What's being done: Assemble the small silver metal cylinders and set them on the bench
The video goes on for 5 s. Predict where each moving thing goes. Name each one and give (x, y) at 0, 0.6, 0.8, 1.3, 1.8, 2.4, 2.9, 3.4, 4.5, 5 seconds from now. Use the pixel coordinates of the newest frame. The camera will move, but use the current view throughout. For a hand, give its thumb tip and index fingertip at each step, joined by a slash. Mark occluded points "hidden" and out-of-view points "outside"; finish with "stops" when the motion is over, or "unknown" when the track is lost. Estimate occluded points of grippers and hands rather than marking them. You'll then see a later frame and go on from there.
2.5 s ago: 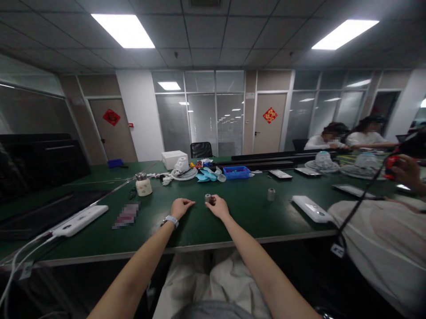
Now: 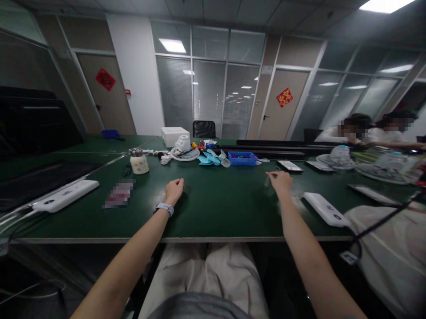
silver metal cylinder: hidden hidden hidden (281, 186) (230, 180) (205, 185) (205, 184) (263, 183) (275, 187) (275, 187)
left hand: (182, 180)/(183, 188) (182, 181)/(183, 189) (182, 181)/(183, 189) (183, 181)/(184, 190) (201, 180)/(201, 180) (200, 173)/(197, 172) (188, 179)/(189, 178) (181, 179)/(186, 180) stops
right hand: (268, 173)/(270, 175) (270, 173)/(272, 175) (270, 172)/(272, 173) (274, 184)/(285, 179) (222, 182)/(227, 174) (199, 189)/(203, 178) (199, 190)/(203, 182) (255, 183)/(261, 179) (186, 187)/(189, 188) (275, 175)/(276, 175)

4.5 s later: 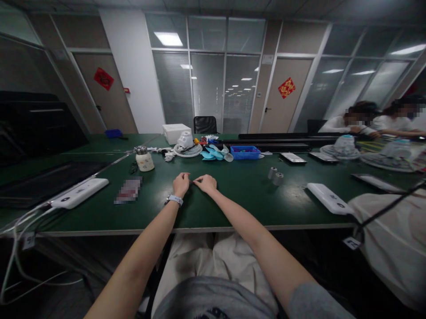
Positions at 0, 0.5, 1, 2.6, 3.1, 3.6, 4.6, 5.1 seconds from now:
silver metal cylinder: (272, 173) (272, 173) (272, 173) (208, 177) (251, 164) (269, 172) stops
left hand: (186, 175)/(189, 175) (187, 175)/(190, 175) (187, 176)/(190, 175) (198, 175)/(195, 177) (201, 181)/(197, 181) (187, 169)/(191, 174) (182, 171)/(186, 175) (182, 171)/(186, 176)
right hand: (191, 181)/(194, 182) (279, 166)/(279, 167) (281, 172)/(280, 173) (204, 177)/(208, 166) (249, 159)/(255, 154) (267, 169)/(273, 165) (259, 158)/(259, 158) (271, 167)/(275, 166)

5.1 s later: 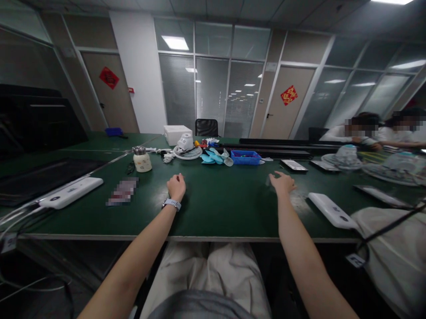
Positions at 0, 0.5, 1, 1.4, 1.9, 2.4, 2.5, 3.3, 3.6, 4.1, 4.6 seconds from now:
silver metal cylinder: (277, 185) (275, 183) (209, 184) (208, 183) (208, 182) (274, 185) (281, 186) stops
left hand: (180, 174)/(184, 179) (183, 175)/(185, 178) (207, 181)/(208, 178) (206, 174)/(207, 174) (195, 180)/(193, 182) (185, 178)/(188, 183) stops
right hand: (272, 175)/(276, 173) (268, 182)/(278, 181) (205, 187)/(205, 178) (204, 187)/(205, 178) (203, 187)/(206, 178) (266, 184)/(274, 181) (274, 186)/(281, 182) (194, 184)/(196, 185) (243, 175)/(243, 175) (283, 179)/(284, 180) (269, 176)/(280, 171)

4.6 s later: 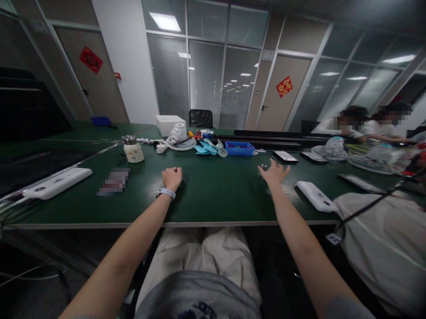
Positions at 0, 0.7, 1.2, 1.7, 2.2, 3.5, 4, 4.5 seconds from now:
silver metal cylinder: (264, 168) (208, 172) (199, 172) (218, 164) (261, 168) stops
left hand: (178, 169)/(180, 175) (195, 168)/(195, 167) (192, 163)/(193, 163) (186, 170)/(184, 171) (186, 169)/(184, 172) (175, 170)/(181, 171) stops
right hand: (261, 166)/(271, 161) (206, 170)/(212, 156) (197, 173)/(202, 160) (213, 165)/(216, 161) (260, 166)/(264, 167) (234, 154)/(235, 155) (264, 162)/(266, 164) (265, 174)/(274, 171)

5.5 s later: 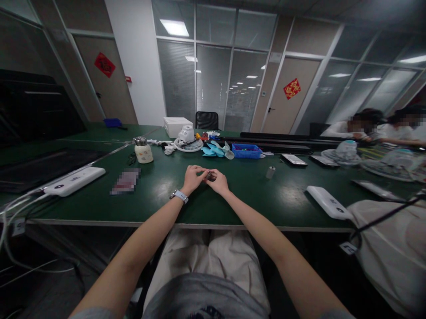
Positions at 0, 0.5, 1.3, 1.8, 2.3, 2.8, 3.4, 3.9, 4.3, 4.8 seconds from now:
silver metal cylinder: (210, 176) (208, 176) (265, 173) (280, 176) stops
silver metal cylinder: (270, 172) (270, 172) (270, 172) (270, 172) (270, 172) (270, 172) (270, 172) (272, 170) (212, 173) (203, 175)
left hand: (207, 171)/(208, 170) (197, 166)/(197, 166) (194, 170)/(192, 175) (191, 167)/(191, 175) (185, 168)/(190, 171) (184, 170)/(191, 174) (185, 172)/(191, 176) (186, 172)/(191, 177) (195, 170)/(199, 171) (195, 165)/(195, 165)
right hand: (203, 180)/(207, 173) (203, 181)/(208, 174) (260, 173)/(267, 170) (278, 173)/(295, 169) (193, 177)/(196, 175) (270, 163)/(270, 164) (278, 170)/(285, 168) (269, 167)/(279, 162) (210, 170)/(215, 158) (201, 175)/(205, 163)

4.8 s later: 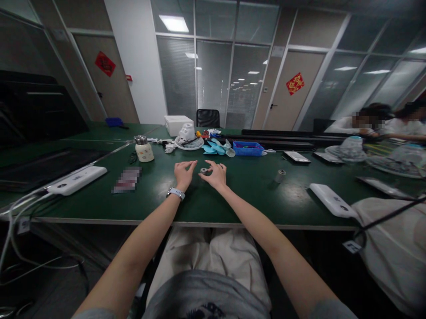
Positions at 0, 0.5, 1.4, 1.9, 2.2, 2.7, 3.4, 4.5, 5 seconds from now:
silver metal cylinder: (280, 176) (280, 176) (280, 176) (280, 176) hidden hidden hidden (220, 172) (206, 174)
silver metal cylinder: (204, 173) (222, 163) (274, 171) stops
left hand: (195, 163)/(195, 163) (189, 167)/(187, 169) (184, 166)/(183, 169) (182, 167)/(180, 170) (183, 167)/(181, 170) (183, 168)/(182, 170) (184, 169)/(182, 171) (200, 167)/(199, 165) (204, 168)/(204, 170)
right hand: (202, 173)/(205, 161) (221, 161)/(226, 154) (227, 159)/(230, 154) (200, 172)/(201, 172) (263, 159)/(264, 161) (277, 163)/(278, 164) (277, 166)/(278, 165) (218, 172)/(225, 161) (201, 178)/(204, 166)

